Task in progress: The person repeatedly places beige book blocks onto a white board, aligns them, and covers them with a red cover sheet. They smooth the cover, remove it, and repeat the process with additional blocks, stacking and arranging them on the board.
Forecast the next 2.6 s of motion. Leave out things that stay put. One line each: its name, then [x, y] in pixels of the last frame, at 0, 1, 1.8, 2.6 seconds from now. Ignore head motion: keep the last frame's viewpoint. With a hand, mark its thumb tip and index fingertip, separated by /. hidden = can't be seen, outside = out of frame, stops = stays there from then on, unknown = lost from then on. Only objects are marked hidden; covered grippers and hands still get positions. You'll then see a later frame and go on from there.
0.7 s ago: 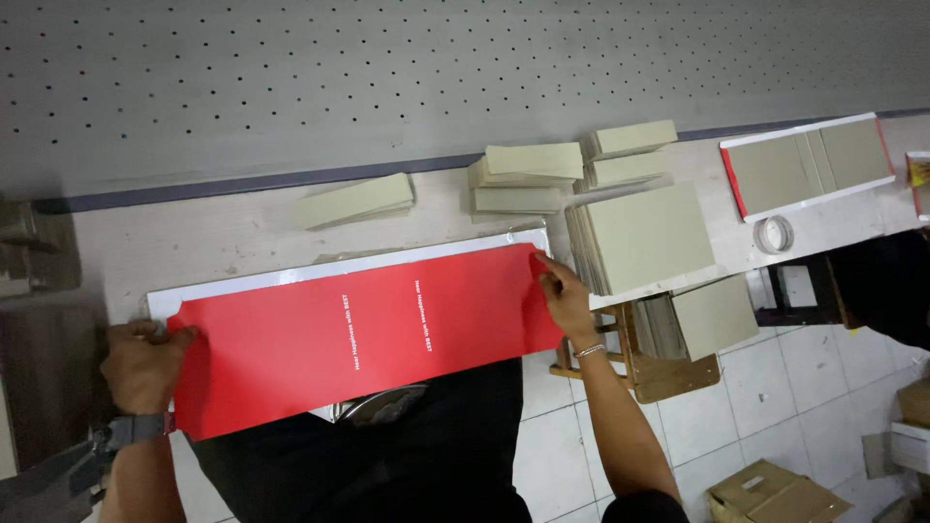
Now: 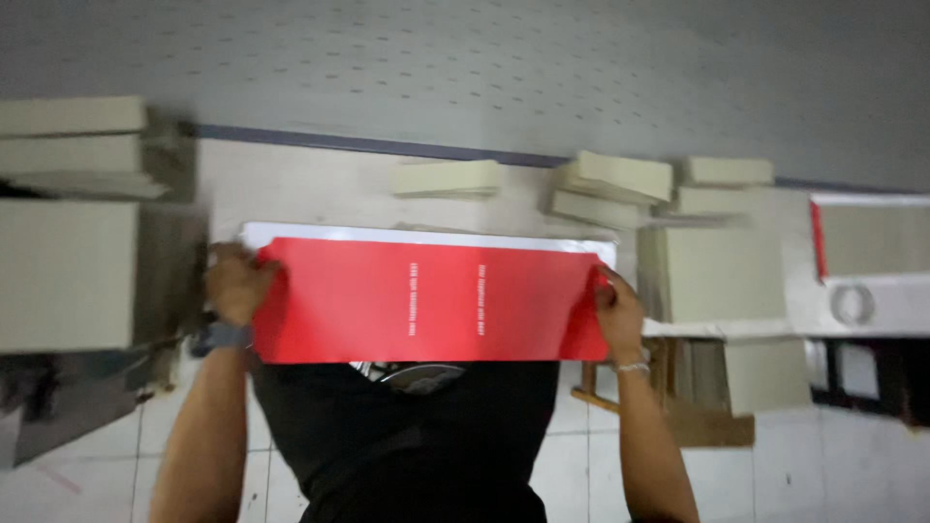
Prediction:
left hand: [272, 268]/[243, 261] [347, 283]/[317, 243] [347, 285]/[311, 241] [289, 346]/[310, 315]
right hand: [600, 285]/[599, 264] [430, 294]/[456, 260] [401, 291]/[426, 251] [591, 339]/[582, 320]

